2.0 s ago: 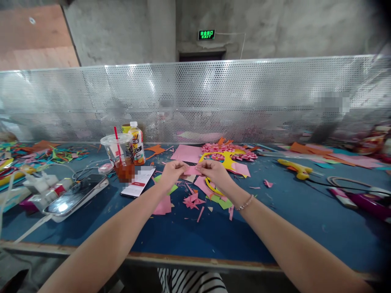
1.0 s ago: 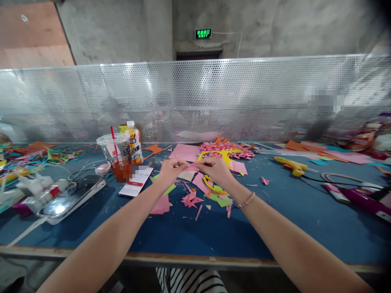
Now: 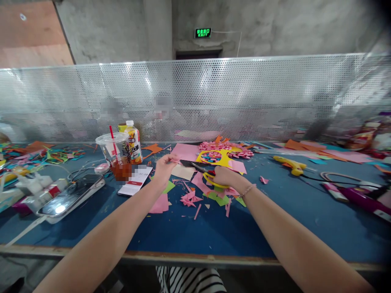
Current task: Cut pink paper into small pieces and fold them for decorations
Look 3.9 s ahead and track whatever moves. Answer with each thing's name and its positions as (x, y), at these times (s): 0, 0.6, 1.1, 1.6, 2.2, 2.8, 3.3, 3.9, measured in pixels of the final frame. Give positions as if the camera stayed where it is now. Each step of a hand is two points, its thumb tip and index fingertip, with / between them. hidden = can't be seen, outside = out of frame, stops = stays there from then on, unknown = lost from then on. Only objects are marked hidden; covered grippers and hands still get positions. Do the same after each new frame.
small pink paper square: (176, 159) (173, 154) (173, 153) (173, 152) (175, 151) (177, 163) (185, 170) (193, 163)
yellow-handled scissors: (206, 174) (195, 169) (192, 173) (191, 172) (194, 167) (196, 178) stops
left hand: (179, 162)/(177, 159) (176, 158)/(167, 148) (176, 154)/(173, 157) (177, 154)/(175, 159) (179, 153)/(177, 158) (179, 164)/(182, 159) (182, 163)/(190, 163) (194, 171)/(193, 161)
right hand: (208, 177)/(214, 178) (190, 167)/(191, 169) (185, 170)/(189, 174) (185, 170)/(188, 175) (190, 164)/(192, 170) (193, 169)/(193, 169) (187, 170)/(188, 168) (192, 166)/(194, 159)

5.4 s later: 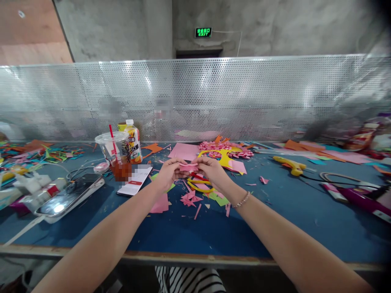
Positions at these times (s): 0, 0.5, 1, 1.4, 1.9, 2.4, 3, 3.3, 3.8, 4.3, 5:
left hand: (183, 167)/(186, 163) (185, 166)/(187, 162) (182, 168)/(188, 160) (186, 161)/(183, 155) (188, 165)/(184, 158) (187, 165)/(185, 158) (189, 167)/(187, 158) (190, 167)/(187, 160) (188, 166)/(184, 161) (188, 166)/(188, 157) (190, 168)/(187, 160)

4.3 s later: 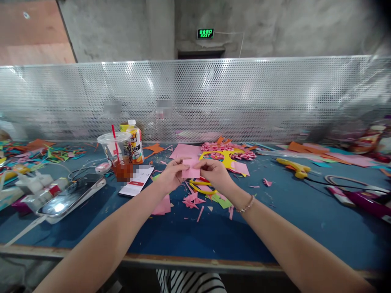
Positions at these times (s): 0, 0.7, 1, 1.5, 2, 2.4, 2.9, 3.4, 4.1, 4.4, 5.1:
right hand: (197, 172)/(194, 169) (199, 170)/(195, 166) (197, 171)/(195, 166) (199, 170)/(195, 167) (198, 169)/(195, 166) (195, 172)/(198, 169) (196, 169)/(198, 166) (198, 169)/(196, 164) (195, 169)/(195, 167) (197, 170)/(197, 165) (195, 172)/(195, 159)

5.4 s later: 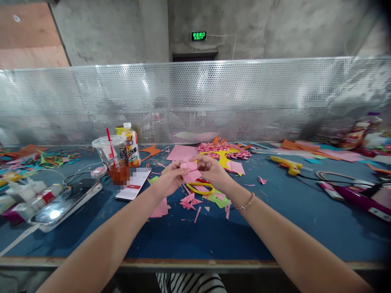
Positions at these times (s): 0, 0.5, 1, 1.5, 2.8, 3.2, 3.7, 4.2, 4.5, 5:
left hand: (190, 170)/(186, 167) (191, 169)/(190, 160) (195, 171)/(191, 157) (193, 170)/(192, 165) (192, 172)/(192, 169) (191, 170)/(188, 170) (190, 167)/(191, 164) (189, 168)/(193, 166) (188, 168)/(192, 167) (189, 167)/(189, 164)
right hand: (193, 174)/(192, 162) (194, 168)/(193, 166) (194, 168)/(195, 166) (194, 169)/(197, 167) (194, 170)/(193, 170) (193, 170)/(191, 156) (193, 171)/(195, 163) (191, 168)/(191, 165) stops

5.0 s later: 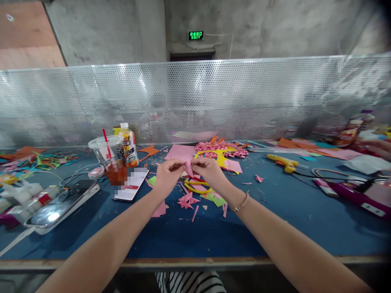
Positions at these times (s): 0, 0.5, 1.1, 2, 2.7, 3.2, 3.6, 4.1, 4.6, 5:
right hand: (190, 166)/(189, 167) (191, 166)/(189, 166) (193, 162)/(190, 159) (186, 166)/(188, 168) (192, 166)/(187, 160) (196, 165)/(187, 155) (200, 166)/(189, 161) (199, 165)/(190, 165) (199, 168)/(188, 164) (199, 164)/(190, 163)

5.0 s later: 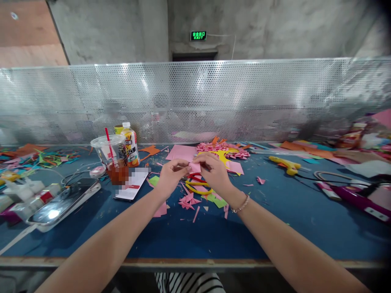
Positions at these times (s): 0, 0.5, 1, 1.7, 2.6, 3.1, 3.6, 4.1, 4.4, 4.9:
small pink paper square: (195, 167) (193, 165) (194, 165) (196, 168) (195, 166) (192, 166) (189, 168) (189, 167) (189, 165) (194, 156)
right hand: (201, 165)/(192, 163) (197, 164)/(190, 163) (194, 163)/(189, 163) (195, 165)/(191, 165) (198, 166)/(192, 159) (196, 169)/(191, 158) (191, 165)/(191, 163) (191, 164)/(192, 164) (192, 164)/(192, 163) (197, 159)/(197, 158)

